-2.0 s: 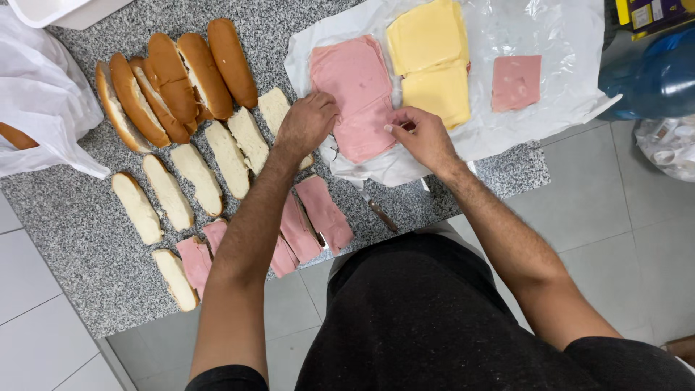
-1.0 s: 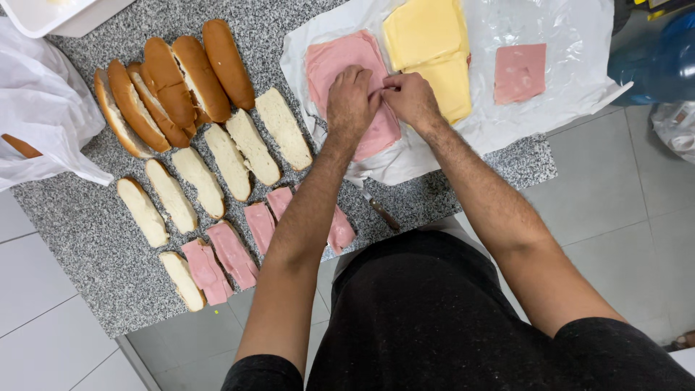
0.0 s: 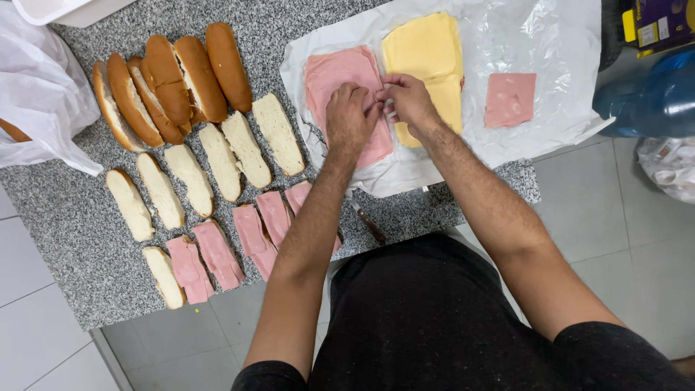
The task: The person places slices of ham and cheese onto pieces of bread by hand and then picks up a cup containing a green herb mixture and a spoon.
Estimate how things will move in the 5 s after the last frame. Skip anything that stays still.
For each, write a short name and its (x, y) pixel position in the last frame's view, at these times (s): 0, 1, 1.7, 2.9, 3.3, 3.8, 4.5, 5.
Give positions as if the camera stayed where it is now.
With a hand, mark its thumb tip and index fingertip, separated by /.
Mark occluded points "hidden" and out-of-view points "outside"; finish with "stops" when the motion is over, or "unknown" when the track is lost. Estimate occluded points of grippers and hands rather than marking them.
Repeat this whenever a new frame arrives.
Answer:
pink ham slice: (376, 137) (326, 95) (347, 137) (348, 159) (254, 228) (162, 300) (159, 290) (166, 295)
left hand: (380, 111)/(371, 94) (311, 98)/(309, 95) (326, 131)/(326, 125) (339, 175)/(334, 164) (239, 250)/(227, 240) (162, 321)/(159, 322) (162, 313)/(144, 320) (291, 219)/(285, 211)
right hand: (382, 89)/(380, 83) (340, 98)/(321, 92) (366, 123)/(362, 114) (368, 160)/(364, 152) (257, 222)/(251, 207) (138, 302)/(123, 296) (159, 289)/(135, 286) (305, 205)/(300, 189)

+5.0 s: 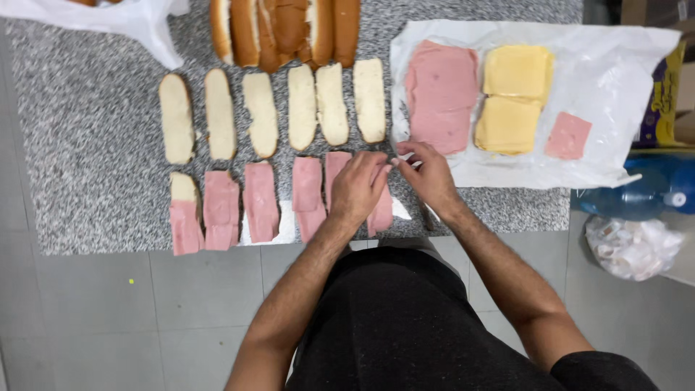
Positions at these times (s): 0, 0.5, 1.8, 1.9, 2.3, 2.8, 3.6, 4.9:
pink ham slice: (439, 128) (439, 128) (437, 138) (438, 138) (440, 138) (450, 134) (433, 134) (250, 194)
left hand: (390, 174)/(388, 164) (452, 139)/(460, 122) (467, 115)/(472, 117) (468, 113)/(467, 115) (439, 134)/(442, 128) (436, 126)/(448, 113) (419, 132)/(421, 126) (241, 215)/(236, 211)
right hand: (397, 168)/(398, 151) (466, 129)/(469, 116) (464, 130)/(469, 126) (459, 131)/(468, 120) (455, 146)/(457, 139) (477, 137)/(477, 118) (454, 146)/(456, 131) (255, 183)/(243, 166)

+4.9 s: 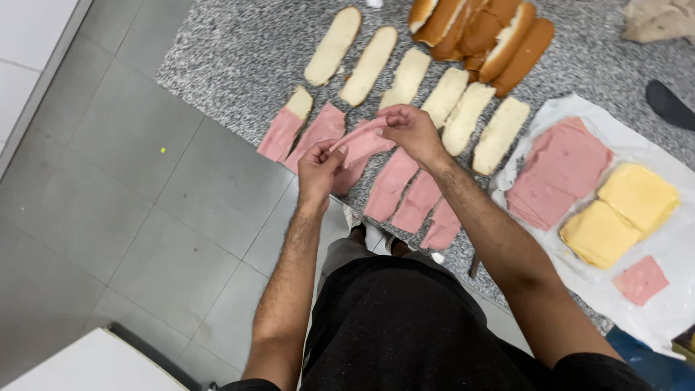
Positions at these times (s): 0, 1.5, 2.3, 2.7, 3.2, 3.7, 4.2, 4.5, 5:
pink ham slice: (359, 142) (300, 108) stops
yellow cheese slice: (599, 234) (599, 234) (599, 234) (599, 234) (599, 234) (628, 235) (612, 208) (612, 214) (567, 208)
left hand: (345, 154)/(340, 148) (489, 220)/(502, 213) (619, 268)/(637, 255) (618, 264)/(628, 253) (624, 262)/(624, 258) (614, 242)/(627, 229) (605, 207)/(614, 191) (597, 206)/(602, 183) (558, 196)/(568, 180)
right hand: (376, 136)/(377, 115) (508, 219)/(518, 214) (610, 264)/(616, 260) (609, 258)/(613, 250) (607, 255)/(607, 252) (619, 248)/(646, 232) (620, 222)/(620, 213) (625, 229)/(627, 216) (580, 219)/(578, 207)

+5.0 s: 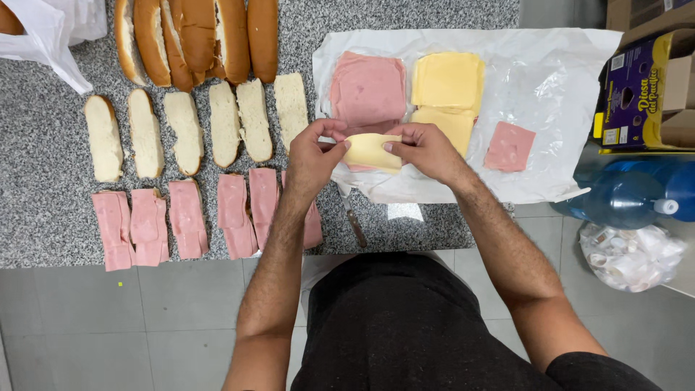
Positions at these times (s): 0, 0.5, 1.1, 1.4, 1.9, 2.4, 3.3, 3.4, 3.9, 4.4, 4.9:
yellow cheese slice: (372, 151) (357, 141) (358, 145) (360, 149) (312, 216) (303, 230) (303, 224) stops
left hand: (347, 151)/(344, 132) (336, 140)/(342, 134) (347, 150)/(338, 140) (349, 152)/(342, 144) (310, 241)/(298, 237) (310, 248)/(298, 261) (469, 136)/(472, 122) (475, 123)/(477, 108) (475, 113)/(469, 104) (472, 113)/(471, 105) (470, 102)/(466, 104)
right hand: (388, 154)/(382, 143) (382, 144)/(379, 137) (374, 150)/(378, 145) (370, 151)/(378, 144) (317, 212)/(308, 198) (301, 223)/(290, 213) (474, 142)/(481, 130) (482, 137)/(482, 129) (482, 122)/(476, 107) (480, 117)/(475, 120) (483, 110)/(475, 111)

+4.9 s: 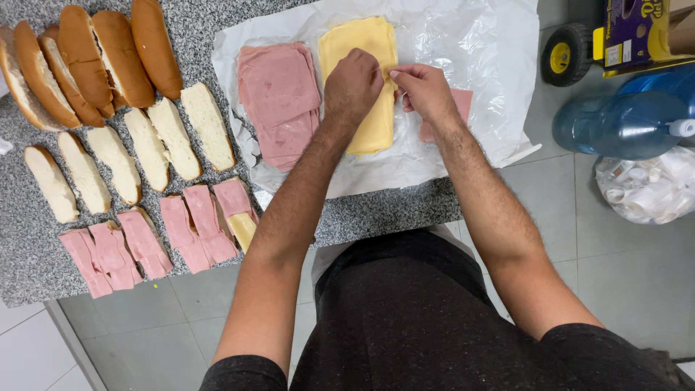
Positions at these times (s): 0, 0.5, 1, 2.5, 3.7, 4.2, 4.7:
yellow cheese slice: (356, 45) (353, 42) (320, 127) (230, 217) (233, 209) stops
left hand: (379, 73)/(375, 77) (329, 20)/(331, 28) (295, 133)/(292, 124) (230, 251)/(229, 250) (225, 237)/(221, 238) (233, 226)/(217, 223) (280, 199)/(279, 196)
right hand: (395, 79)/(390, 82) (381, 44)/(378, 25) (334, 129)/(328, 124) (224, 210)/(221, 214) (217, 202)/(215, 197) (208, 197)/(198, 196) (306, 173)/(300, 164)

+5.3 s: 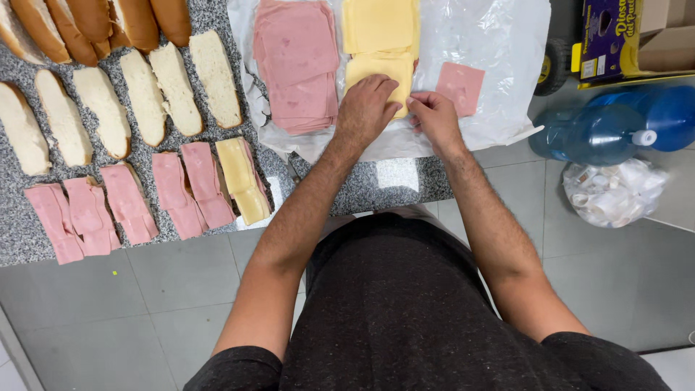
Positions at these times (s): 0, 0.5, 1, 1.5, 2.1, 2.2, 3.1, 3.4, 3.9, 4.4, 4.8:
yellow cheese slice: (382, 78) (378, 81) (377, 82) (371, 97) (374, 100) (375, 100) (276, 176) (218, 204) (213, 206) stops
left hand: (401, 109)/(402, 87) (400, 112)/(399, 92) (347, 77)/(347, 76) (360, 87)/(360, 84) (355, 112)/(362, 106) (363, 113)/(359, 110) (278, 204)/(260, 199) (214, 233)/(210, 233) (210, 231)/(192, 229) (243, 178)/(235, 169) (384, 98)/(383, 90)
right hand: (408, 103)/(409, 103) (402, 105)/(408, 101) (404, 80)/(411, 66) (379, 98)/(377, 89) (391, 104)/(388, 102) (391, 110)/(390, 105) (274, 174)/(267, 161) (207, 208)/(200, 197) (209, 206)/(195, 192) (262, 176)/(262, 155) (400, 84)/(403, 70)

